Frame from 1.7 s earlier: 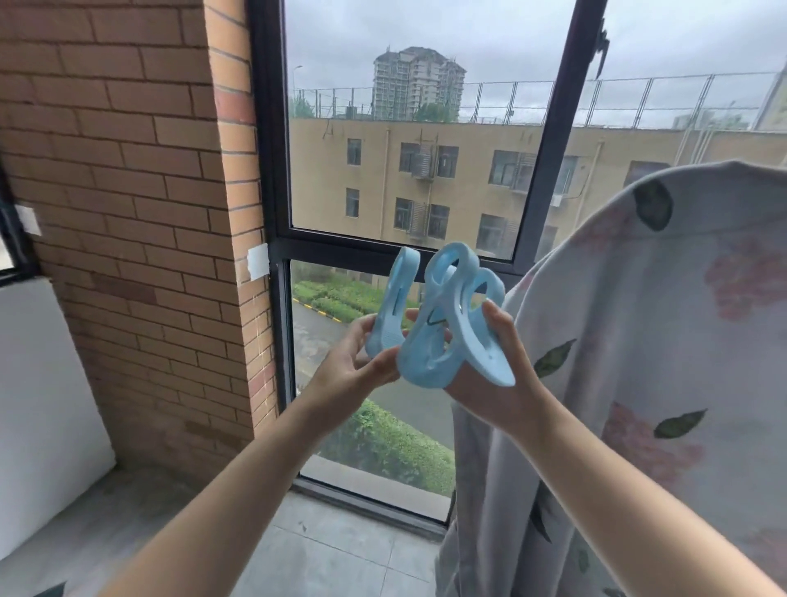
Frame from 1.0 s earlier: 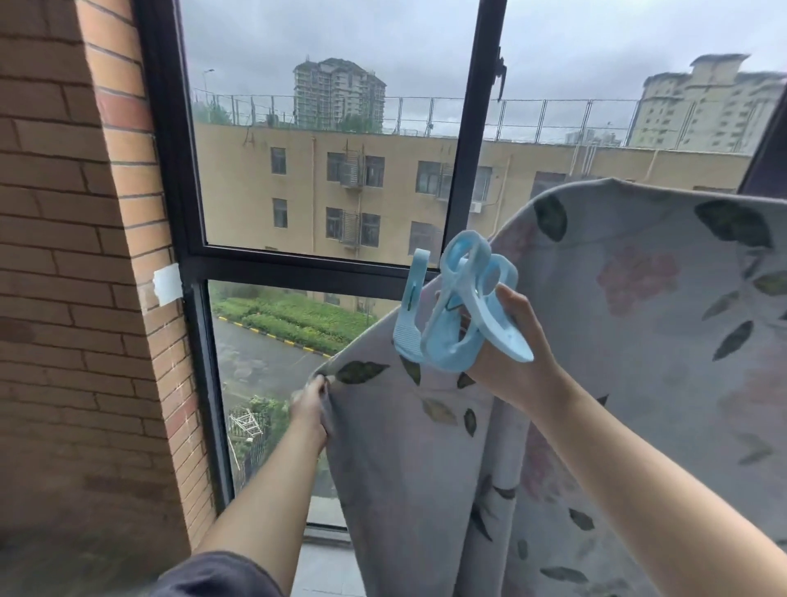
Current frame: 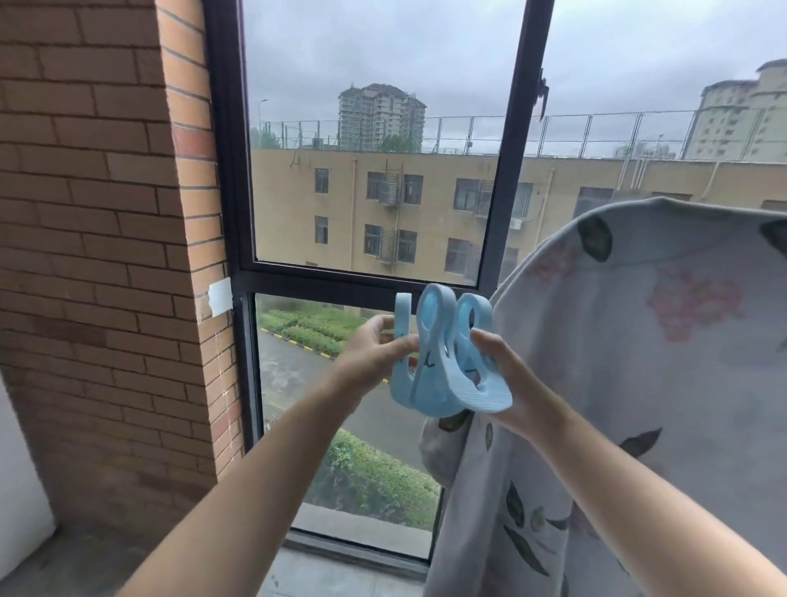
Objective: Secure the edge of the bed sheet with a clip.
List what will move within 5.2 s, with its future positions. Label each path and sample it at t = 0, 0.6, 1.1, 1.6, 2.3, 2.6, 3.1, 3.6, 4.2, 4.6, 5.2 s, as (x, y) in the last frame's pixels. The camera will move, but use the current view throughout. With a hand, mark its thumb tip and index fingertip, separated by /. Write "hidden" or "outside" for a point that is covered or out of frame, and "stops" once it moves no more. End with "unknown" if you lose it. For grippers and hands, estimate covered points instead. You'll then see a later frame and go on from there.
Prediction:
large light blue clip: (471, 361) (493, 380) (549, 302) (765, 157) (751, 180) (765, 178) (756, 176) (756, 176) hidden hidden hidden
large light blue clip: (423, 351) (424, 355) (465, 314) (567, 261) (609, 265) (611, 267) (660, 334) outside outside outside outside
floral bed sheet: (639, 394) (639, 394) (639, 394) (639, 394) (639, 394) (639, 394) (639, 394) (639, 394) (639, 394) (639, 394) outside
left hand: (431, 337)/(415, 329) (450, 360)/(464, 352) (498, 301)/(509, 280) (578, 241)/(579, 238) (606, 241)/(620, 238) (620, 238)/(612, 245) (656, 297)/(665, 311) outside outside outside outside
right hand: (453, 331)/(416, 346) (489, 349)/(486, 363) (595, 304)/(564, 282) outside (752, 140)/(713, 120) (778, 148)/(710, 110) outside outside outside outside outside

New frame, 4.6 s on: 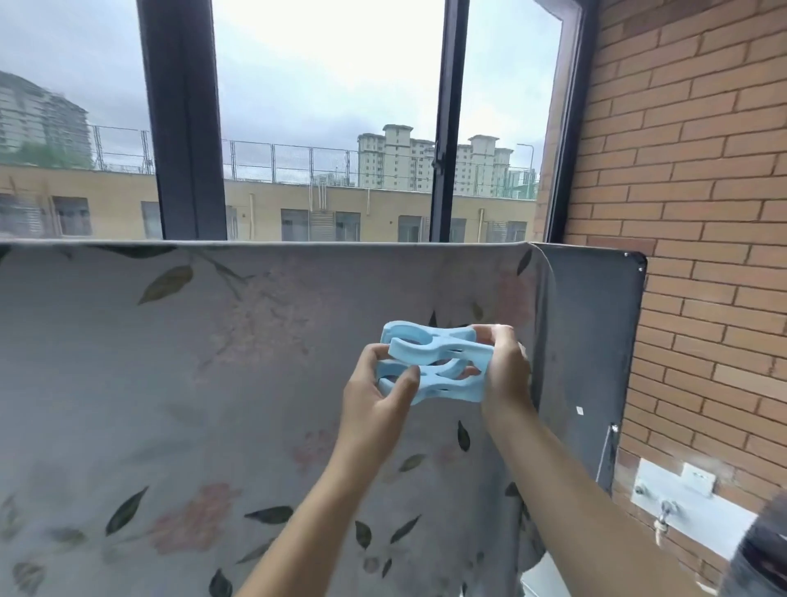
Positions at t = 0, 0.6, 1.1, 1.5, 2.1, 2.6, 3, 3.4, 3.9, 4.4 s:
large light blue clip: (437, 363) (515, 243) (527, 214) (522, 215) (510, 233) stops
floral bed sheet: (234, 418) (363, 356) (412, 346) (411, 340) (413, 339) (415, 343) (419, 342) (420, 342) (420, 349) (391, 378)
left hand: (419, 368)/(414, 354) (447, 257)/(442, 251) (446, 236)/(432, 254) (443, 235)/(428, 254) (443, 236)/(432, 255) (444, 236)/(435, 256) (449, 236)/(438, 256) (449, 236)/(435, 256) (446, 236)/(431, 254) (385, 257)/(339, 252)
right hand: (490, 332)/(463, 333) (562, 208)/(543, 214) (542, 167)/(535, 181) (529, 167)/(533, 183) (500, 186)/(512, 202) (491, 193)/(506, 203) (498, 194)/(512, 204) (492, 197)/(513, 205) (464, 240)/(475, 255) (452, 253)/(462, 251)

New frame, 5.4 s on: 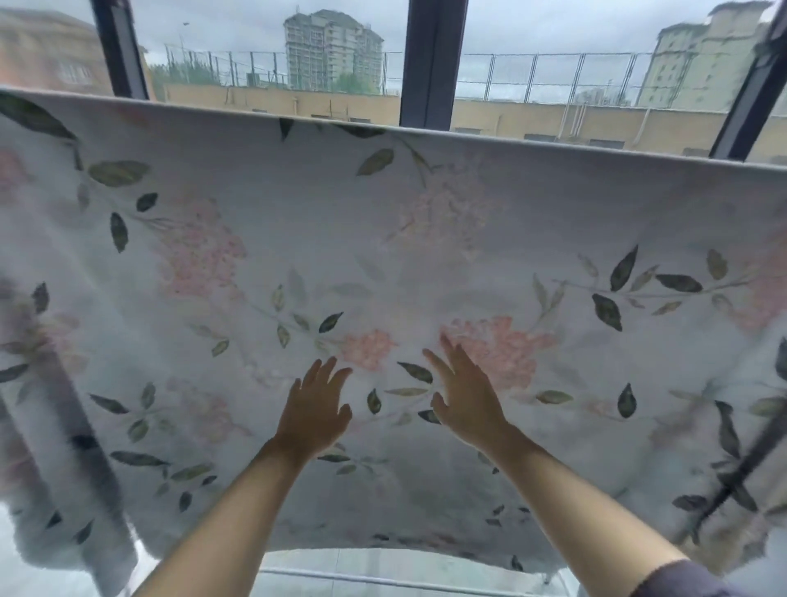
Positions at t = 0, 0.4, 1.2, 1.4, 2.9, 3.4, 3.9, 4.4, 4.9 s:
floral bed sheet: (393, 332) (371, 322) (222, 301) (192, 293) outside outside outside outside outside
left hand: (348, 399)/(349, 361) (272, 407)/(270, 383) outside outside outside outside outside outside outside
right hand: (435, 386)/(427, 345) (355, 398)/(349, 362) (75, 393)/(77, 356) (2, 388)/(4, 347) outside outside outside outside outside

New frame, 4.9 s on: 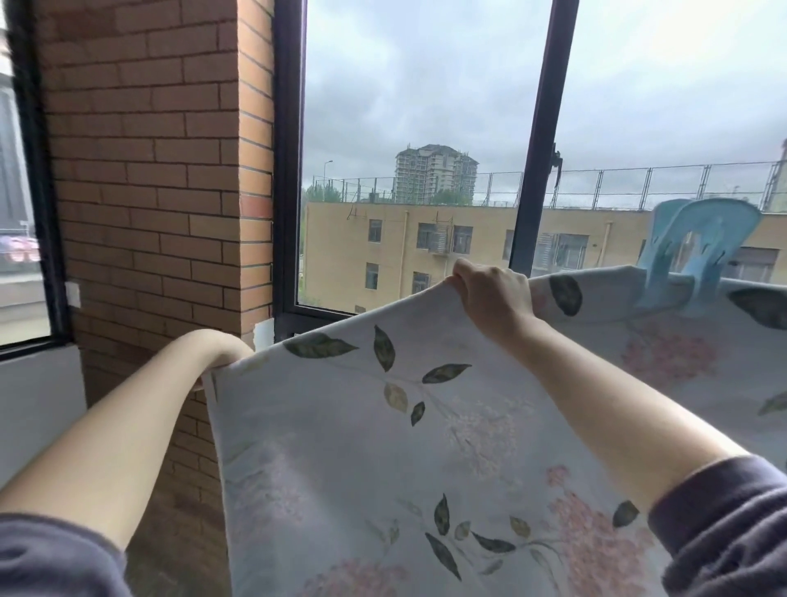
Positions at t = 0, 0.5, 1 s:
left hand: (248, 383)/(236, 386) (243, 329)/(255, 336) (244, 297)/(226, 281)

